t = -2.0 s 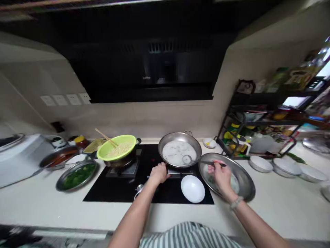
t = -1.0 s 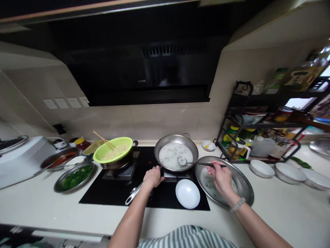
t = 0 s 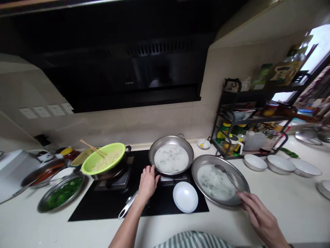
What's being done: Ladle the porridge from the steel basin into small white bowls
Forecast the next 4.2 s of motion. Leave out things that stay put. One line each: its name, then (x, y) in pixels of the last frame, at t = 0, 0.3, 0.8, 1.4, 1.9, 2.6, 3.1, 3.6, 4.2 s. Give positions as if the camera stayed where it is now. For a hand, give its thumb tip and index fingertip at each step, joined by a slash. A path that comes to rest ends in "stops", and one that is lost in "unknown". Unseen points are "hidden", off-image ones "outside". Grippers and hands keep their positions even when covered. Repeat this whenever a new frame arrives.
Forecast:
steel ladle with dark handle: (231, 179) (204, 165) (175, 165) (167, 164) (168, 164) (175, 163) (198, 178) (202, 180) (166, 162)
left hand: (157, 174)/(155, 165) (193, 173)/(200, 177) (178, 172)/(182, 173) (166, 169)/(168, 169) (166, 168)/(168, 168) (170, 168)/(176, 167) (195, 186)/(199, 186) (199, 195)/(201, 191) (168, 166)/(168, 165)
right hand: (244, 204)/(237, 196) (216, 180)/(210, 174) (194, 191)/(191, 178) (216, 202)/(211, 198) (217, 206)/(212, 202) (227, 217)/(224, 216) (238, 218)/(237, 215) (240, 219)/(240, 216) (238, 217)/(237, 214)

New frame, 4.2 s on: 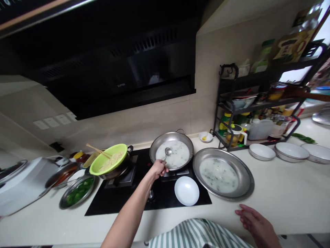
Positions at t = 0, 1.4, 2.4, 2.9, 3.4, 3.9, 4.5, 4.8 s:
steel ladle with dark handle: (166, 158) (164, 161) (183, 163) (200, 172) (183, 158) (173, 161) stops
left hand: (168, 162)/(168, 162) (163, 165)/(166, 163) (180, 170)/(185, 168) (196, 190)/(199, 184) (184, 167)/(187, 164) (174, 168)/(175, 167) (171, 166)/(173, 165) (170, 167)/(172, 165)

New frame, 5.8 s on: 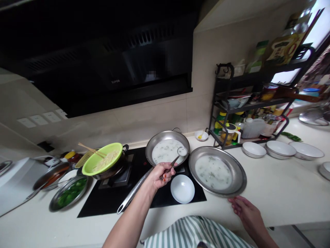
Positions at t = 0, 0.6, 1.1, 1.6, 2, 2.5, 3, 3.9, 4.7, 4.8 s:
steel ladle with dark handle: (175, 160) (197, 176) (181, 157) (172, 159) (172, 160) (171, 160) (172, 160) (197, 171) (164, 155) (165, 155)
left hand: (172, 168)/(176, 165) (196, 190)/(198, 188) (182, 167)/(184, 165) (174, 164)/(175, 165) (172, 165)/(174, 163) (168, 165)/(172, 162) (169, 165)/(173, 163) (193, 192)/(195, 184) (166, 158)/(168, 158) (166, 159)/(168, 158)

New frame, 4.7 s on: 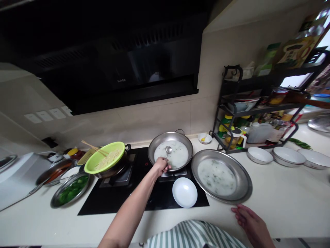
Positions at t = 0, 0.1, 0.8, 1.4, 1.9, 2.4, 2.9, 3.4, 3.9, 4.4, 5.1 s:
steel ladle with dark handle: (167, 156) (167, 156) (167, 158) (174, 161) (196, 177) (198, 171) (168, 161) (165, 166) (163, 165) (163, 165) (184, 167)
left hand: (169, 160)/(170, 160) (169, 160)/(171, 160) (166, 162)/(168, 161) (172, 166)/(176, 164) (196, 183)/(199, 182) (196, 188)/(198, 185) (168, 169)/(171, 168) (164, 173)/(165, 174) (161, 170)/(163, 169) (161, 169)/(165, 168) (182, 173)/(186, 173)
right hand: (236, 207)/(238, 205) (237, 208)/(238, 206) (236, 208)/(237, 205) (236, 208)/(236, 206) (239, 212)/(239, 209) (242, 214)/(242, 211) (239, 210)/(239, 207) stops

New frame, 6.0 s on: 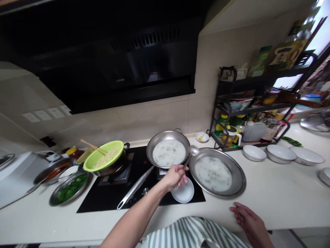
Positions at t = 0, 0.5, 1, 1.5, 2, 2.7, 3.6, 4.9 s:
steel ladle with dark handle: (187, 161) (166, 154) (165, 155) (167, 157) (186, 164) (194, 170) (166, 162) (175, 160)
left hand: (186, 170)/(188, 170) (168, 157)/(170, 158) (163, 158)/(165, 157) (165, 161)/(168, 159) (183, 169)/(188, 169) (191, 182)/(194, 182) (166, 166)/(167, 168) (172, 166)/(176, 166)

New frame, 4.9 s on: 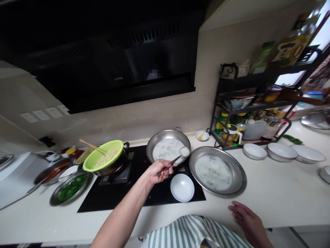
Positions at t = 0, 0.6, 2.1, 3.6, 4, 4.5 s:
steel ladle with dark handle: (175, 160) (195, 177) (159, 158) (194, 170) (160, 156) (157, 157)
left hand: (172, 165)/(176, 165) (190, 192)/(193, 190) (159, 162)/(160, 162) (193, 181)/(196, 183) (161, 161)/(162, 163) (156, 163)/(157, 164)

